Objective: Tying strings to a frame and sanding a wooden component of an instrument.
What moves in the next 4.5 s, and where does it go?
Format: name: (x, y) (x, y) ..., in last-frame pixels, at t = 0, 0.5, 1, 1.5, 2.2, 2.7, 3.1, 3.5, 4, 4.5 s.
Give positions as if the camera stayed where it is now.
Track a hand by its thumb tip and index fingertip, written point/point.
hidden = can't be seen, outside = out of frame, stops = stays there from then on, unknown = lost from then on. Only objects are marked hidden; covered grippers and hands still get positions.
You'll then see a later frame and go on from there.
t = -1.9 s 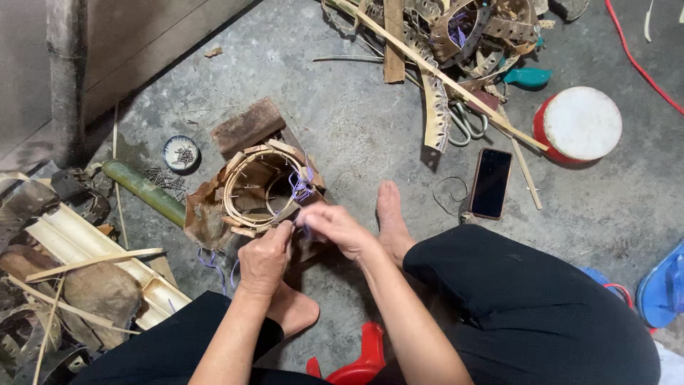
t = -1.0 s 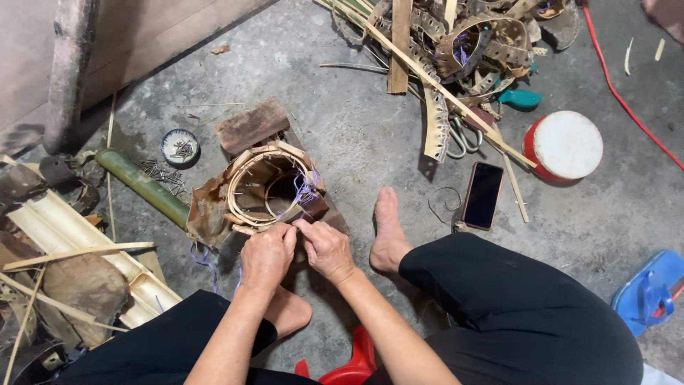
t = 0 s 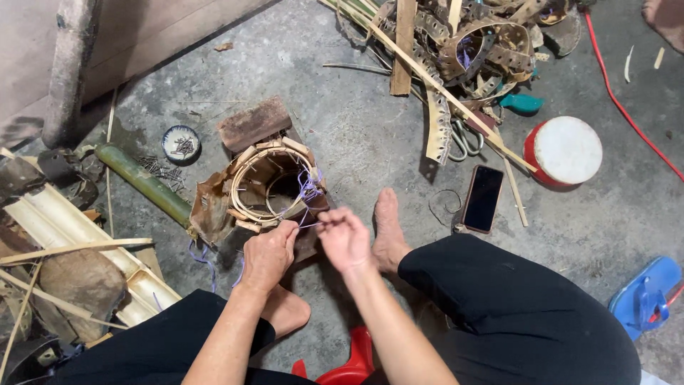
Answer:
purple string: (303, 225) (305, 226) (297, 222) (299, 217) (307, 211) (305, 214) (295, 221) (300, 220) stops
left hand: (296, 232)/(294, 232) (293, 229)/(295, 227) (281, 234)/(281, 234) (268, 229)/(265, 231) (292, 234)/(295, 219) (304, 226)/(303, 212) (299, 222)/(306, 216) (298, 221)/(305, 225) (302, 218)/(308, 222) (296, 222)/(303, 228)
right hand: (342, 209)/(336, 216) (327, 231)/(327, 241) (347, 176)/(344, 189) (341, 171)/(338, 182) (350, 163)/(345, 177) (309, 213)/(307, 232) (322, 210)/(314, 210) (307, 219)/(303, 216) (305, 222)/(302, 225) (310, 219)/(306, 221)

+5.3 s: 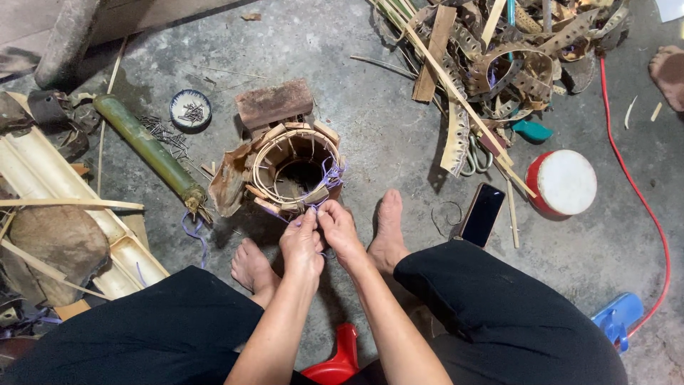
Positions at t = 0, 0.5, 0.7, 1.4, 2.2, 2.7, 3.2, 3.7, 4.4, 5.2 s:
left hand: (309, 206)/(311, 218) (317, 217)/(311, 209) (311, 218)/(304, 214) (309, 219)/(308, 218) (293, 214)/(301, 214) (296, 223)/(298, 222) (310, 211)/(316, 204) (315, 209)/(316, 197) (307, 207)/(321, 208) (309, 212)/(312, 205)
right hand: (320, 212)/(316, 212) (321, 212)/(316, 213) (322, 210)/(317, 211) (320, 212)/(318, 215) (327, 207)/(324, 207) (332, 195)/(333, 194) (333, 194)/(331, 194) (326, 233)/(326, 233) (324, 208)/(314, 205) (319, 209)/(316, 211)

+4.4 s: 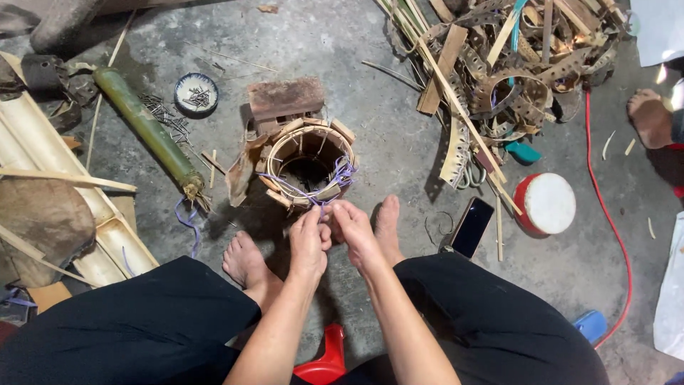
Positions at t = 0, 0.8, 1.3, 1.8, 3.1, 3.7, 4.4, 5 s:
left hand: (315, 206)/(329, 208) (319, 210)/(322, 204) (323, 213)/(328, 210) (322, 213)/(326, 211) (320, 221)/(317, 217) (290, 213)/(285, 215) (282, 168)/(281, 174) (295, 165)/(290, 176)
right hand: (334, 207)/(324, 204) (328, 208)/(325, 210) (330, 210)/(327, 208) (330, 210)/(329, 208) (366, 175)/(372, 178) (363, 189)/(367, 184) (327, 216)/(323, 225) (330, 224)/(334, 235)

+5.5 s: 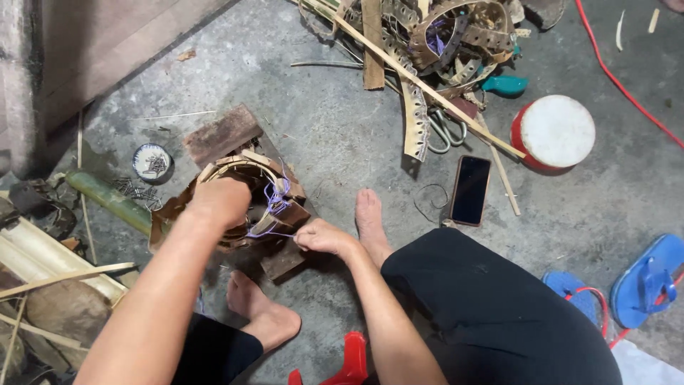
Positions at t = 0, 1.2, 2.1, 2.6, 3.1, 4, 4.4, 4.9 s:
purple string: (267, 232) (269, 230) (260, 235) (263, 232) (266, 230) (270, 223) (276, 211) (275, 215)
left hand: (235, 206)/(234, 210) (261, 213)/(264, 213) (213, 202)/(208, 205) (227, 186)/(226, 186) (265, 212)/(265, 216) (264, 209)/(269, 216) (274, 225)/(273, 217) (265, 228)/(269, 217)
right hand: (296, 242)/(304, 250) (296, 228)/(293, 227) (297, 234)/(288, 221) (294, 233)/(285, 217) (292, 231)/(283, 217) (297, 212)/(286, 208) (293, 201)/(283, 184) (291, 204)/(288, 194)

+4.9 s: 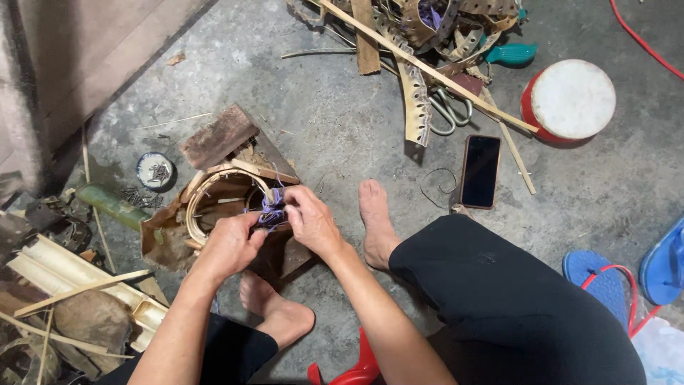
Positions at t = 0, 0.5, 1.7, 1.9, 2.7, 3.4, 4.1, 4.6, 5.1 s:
purple string: (271, 219) (272, 221) (264, 234) (264, 235) (288, 231) (280, 238) stops
left hand: (263, 233)/(267, 221) (272, 235)/(270, 229) (256, 218)/(256, 225) (257, 223)/(258, 228) (241, 247)/(251, 240) (249, 250)/(248, 245) (243, 250)/(248, 242) stops
right hand: (286, 206)/(283, 196) (285, 228)/(277, 225) (282, 230)/(275, 222) (279, 225)/(277, 223) (348, 228)/(345, 240) (337, 244)/(341, 257) (321, 276)/(326, 288) stops

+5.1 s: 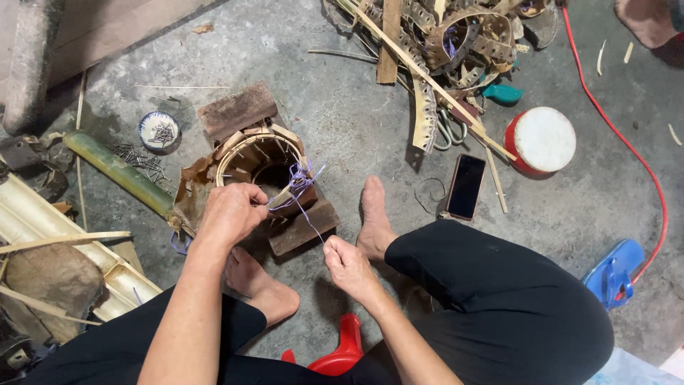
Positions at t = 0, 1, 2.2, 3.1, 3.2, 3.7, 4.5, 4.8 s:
purple string: (298, 206) (279, 207) (293, 206) (294, 209) (290, 211) (279, 208) (286, 200) (280, 196)
left hand: (262, 210)/(266, 209) (283, 213)/(290, 217) (289, 215)/(293, 211) (281, 227)/(286, 225) (274, 226)/(280, 225) (245, 207)/(242, 215) (273, 182)/(272, 192) (278, 183)/(272, 189)
right hand: (327, 249)/(330, 260) (293, 232)/(278, 206) (310, 203)/(313, 178) (328, 182)/(327, 189) (325, 183)/(327, 190) (322, 184)/(323, 192) (307, 190)/(308, 177) (277, 211)/(276, 178)

